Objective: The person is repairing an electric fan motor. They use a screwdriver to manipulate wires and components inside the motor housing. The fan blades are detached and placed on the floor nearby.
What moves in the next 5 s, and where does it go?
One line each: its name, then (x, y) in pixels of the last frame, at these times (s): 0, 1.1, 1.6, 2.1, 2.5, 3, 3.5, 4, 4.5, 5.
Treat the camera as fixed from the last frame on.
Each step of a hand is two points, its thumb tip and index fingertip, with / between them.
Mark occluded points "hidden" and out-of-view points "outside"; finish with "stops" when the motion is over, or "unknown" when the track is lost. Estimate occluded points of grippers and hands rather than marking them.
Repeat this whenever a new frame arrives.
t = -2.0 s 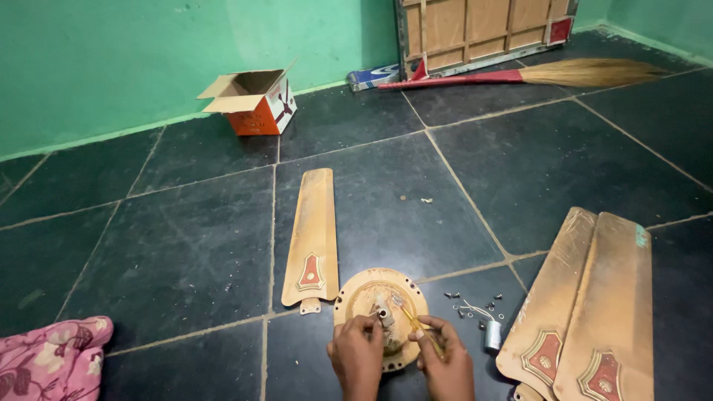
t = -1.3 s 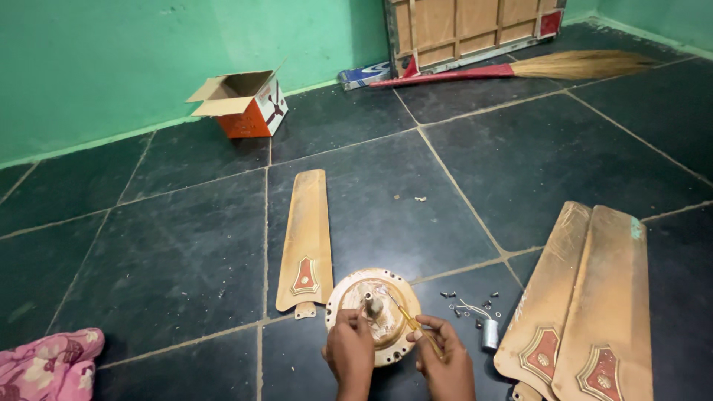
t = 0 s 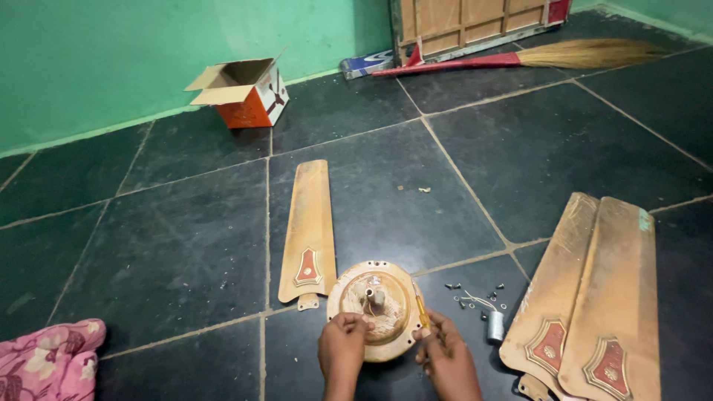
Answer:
yellow screwdriver: (422, 311) (416, 322) (414, 333) (414, 335) (410, 333) (412, 333) (443, 319) (473, 321) (464, 318) (460, 325)
red and black wire piece: hidden hidden hidden hidden hidden hidden (386, 266) (411, 301) (422, 318) (438, 339)
left hand: (362, 319)/(362, 321) (371, 311)/(367, 309) (361, 312)/(356, 309) (364, 315)/(357, 302) (372, 315)/(364, 321) (355, 273)/(360, 277) (360, 270)/(367, 278) (377, 303)/(384, 311) (402, 331)/(406, 341) (401, 347)/(407, 357)
right hand: (424, 333)/(425, 313) (414, 343)/(418, 326) (411, 347)/(414, 330) (410, 347)/(413, 329) (406, 347)/(411, 330) (407, 345)/(412, 327) (435, 325)/(431, 317) (466, 310)/(461, 318) (448, 322)/(453, 309) (441, 330)/(436, 310)

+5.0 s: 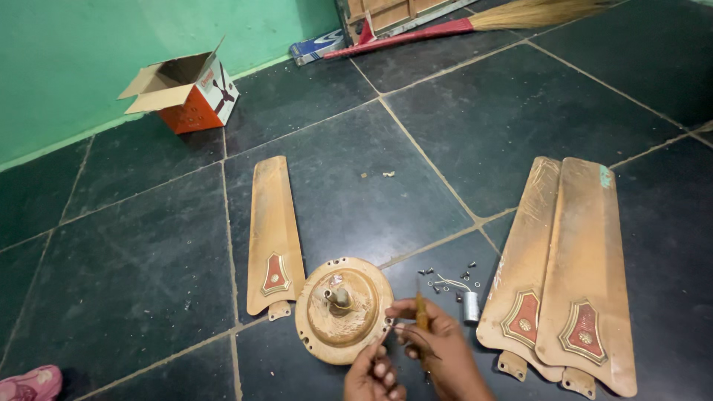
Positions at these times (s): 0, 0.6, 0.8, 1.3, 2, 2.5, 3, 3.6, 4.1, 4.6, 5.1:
yellow screwdriver: (421, 315) (405, 324) (415, 318) (415, 319) (405, 330) (408, 330) (425, 322) (441, 316) (441, 322) (442, 319) (449, 312)
red and black wire piece: (404, 331) (382, 336) (391, 316) (371, 306) (365, 314) (371, 319) (381, 319) (391, 314) (397, 307) (395, 306) (400, 295)
left hand: (371, 343)/(378, 351) (380, 346)/(386, 359) (388, 347)/(401, 356) (357, 316)/(347, 302) (345, 322)/(341, 317) (345, 322)/(343, 318) (358, 327)/(350, 338) (374, 332)/(358, 321) (361, 318)/(363, 314) (364, 316)/(363, 315) (344, 319)/(337, 321)
right hand: (401, 324)/(396, 304) (387, 329)/(379, 323) (395, 320)/(389, 319) (393, 324)/(391, 323) (387, 326)/(390, 320) (383, 330)/(384, 330) (407, 326)/(414, 335) (412, 321)/(417, 331) (409, 320)/(410, 316) (416, 318)/(415, 322) (421, 310)/(424, 311)

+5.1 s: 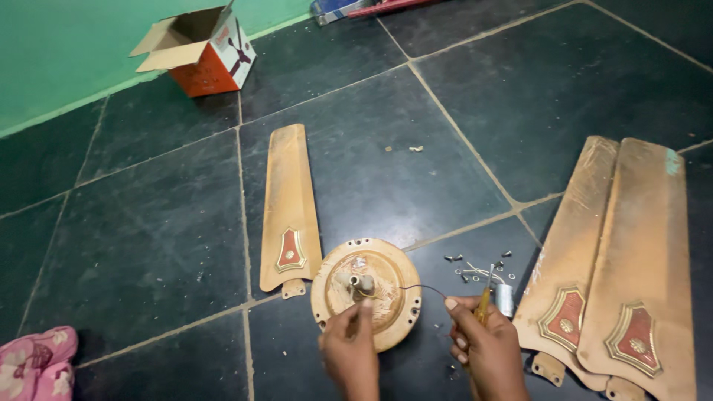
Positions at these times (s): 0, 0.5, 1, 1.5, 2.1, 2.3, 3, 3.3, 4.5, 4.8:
yellow screwdriver: (483, 310) (484, 311) (453, 311) (399, 318) (397, 321) (401, 318) (412, 312) (426, 319) (462, 326) (454, 332)
red and black wire piece: (436, 291) (445, 287) (453, 286) stops
yellow and black wire piece: hidden hidden hidden hidden hidden hidden (316, 281) (331, 296) (442, 303) (433, 304)
left hand: (366, 305)/(357, 307) (351, 302)/(353, 301) (349, 311)/(354, 306) (353, 310)/(346, 310) (369, 299)/(365, 293) (361, 302)/(356, 294) (297, 268)/(280, 274) (300, 266)/(289, 263) (414, 304)/(405, 285) (426, 306)/(412, 281)
right hand: (453, 305)/(454, 305) (457, 302)/(456, 301) (431, 312)/(431, 288) (400, 337)/(391, 290) (404, 341)/(395, 298) (407, 338)/(399, 299) (413, 333)/(408, 294) (414, 324)/(417, 294) (453, 305)/(441, 306) (440, 311)/(428, 315)

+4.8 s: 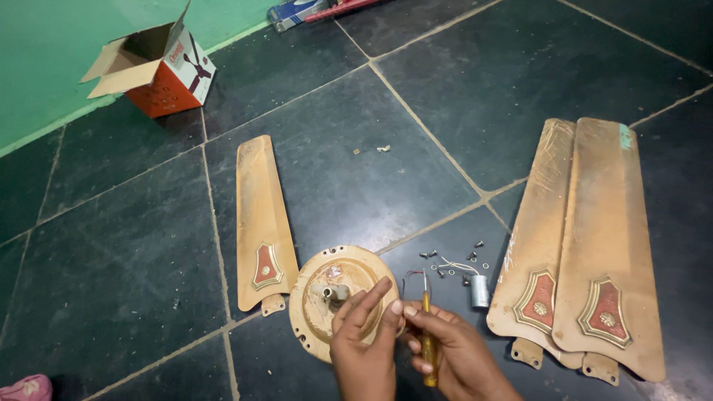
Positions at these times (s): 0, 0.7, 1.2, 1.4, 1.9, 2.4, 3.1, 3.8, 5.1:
yellow screwdriver: (427, 329) (436, 313) (438, 309) (434, 309) (438, 321) (441, 321) (454, 316) (504, 304) (470, 308)
yellow and black wire piece: (403, 303) (402, 304) (402, 308) (399, 311) (422, 302) (425, 302) (431, 304) hidden (417, 287)
left hand: (395, 307)/(380, 283) (395, 309)/(388, 298) (394, 318)/(387, 314) (381, 313)/(380, 309) (408, 329)/(394, 305) (411, 334)/(407, 317) (414, 328)/(405, 322) (392, 337)/(385, 333) (340, 328)/(319, 321)
right hand: (411, 309)/(401, 315) (414, 309)/(412, 308) (413, 307)/(412, 305) (409, 310)/(407, 310) (431, 300)/(420, 302) (433, 299)/(422, 300) (440, 297)/(433, 298) (496, 280)/(497, 268) (459, 290)/(454, 279)

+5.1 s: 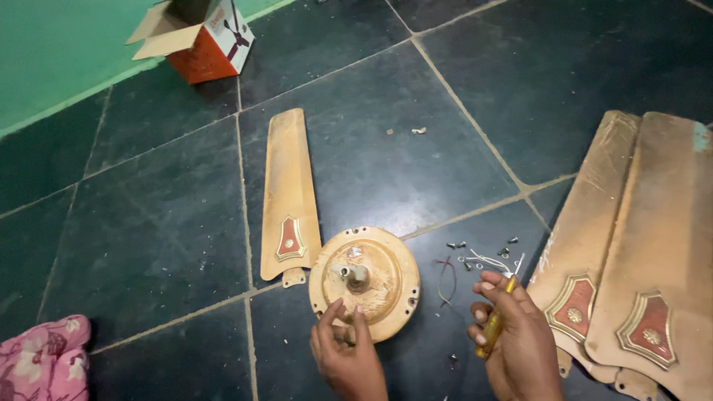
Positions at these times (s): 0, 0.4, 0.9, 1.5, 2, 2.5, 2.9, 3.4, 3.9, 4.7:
yellow screwdriver: (499, 309) (478, 311) (478, 310) (468, 313) (485, 312) (477, 327) (478, 326) (478, 328) (484, 316) (485, 320)
dark brown wire piece: hidden hidden (324, 274) (397, 289) (443, 299) (453, 313) (457, 332) (458, 298) (447, 305) hidden
left hand: (359, 311)/(338, 302) (357, 289)/(351, 283) (313, 288)/(304, 292) (367, 285)/(358, 283) (432, 300)/(419, 300) (458, 326)/(447, 323) (470, 369)/(467, 364) (441, 343)/(439, 350) (434, 339)/(425, 346) (456, 382)/(453, 381)
right hand: (489, 288)/(484, 276) (468, 295)/(463, 283) (468, 297)/(463, 286) (452, 300)/(441, 291) (461, 307)/(454, 292) (470, 303)/(450, 306) (460, 311)/(453, 331) (455, 312)/(439, 310) (472, 290)/(451, 270) (465, 290)/(449, 302)

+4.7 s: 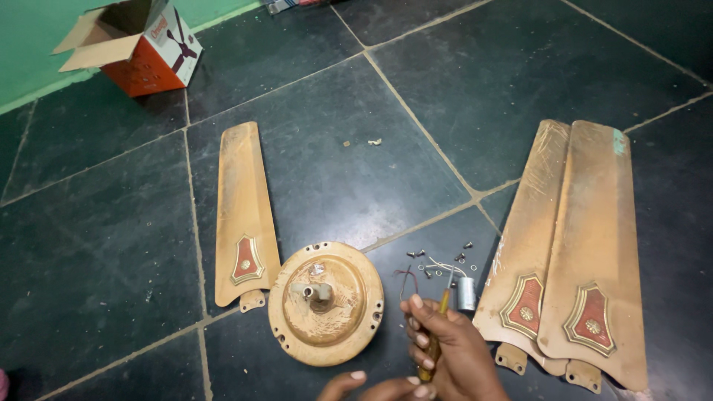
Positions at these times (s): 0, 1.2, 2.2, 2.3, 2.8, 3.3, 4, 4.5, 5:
yellow screwdriver: (438, 325) (470, 315) (404, 305) (400, 326) (391, 343) (377, 329) (375, 323) (385, 315) (383, 316)
round beige fan motor housing: (325, 303) (325, 303) (319, 302) (321, 302) (313, 306) (312, 309) (317, 307) (322, 307) (324, 309)
left hand: (415, 392)/(411, 391) (439, 347)/(425, 326) (363, 350)/(283, 337) (364, 350)/(284, 334) (360, 351)/(279, 334) (359, 353)/(279, 338) (362, 353)/(278, 340) (307, 308)/(293, 270) (328, 316)/(300, 289)
right hand: (418, 298)/(404, 312) (473, 286)/(464, 272) (399, 325)/(397, 296) (395, 331)/(395, 308) (391, 351)/(392, 335) (371, 334)/(374, 310) (375, 331)/(373, 304) (383, 321)/(381, 297) (383, 324)/(384, 303)

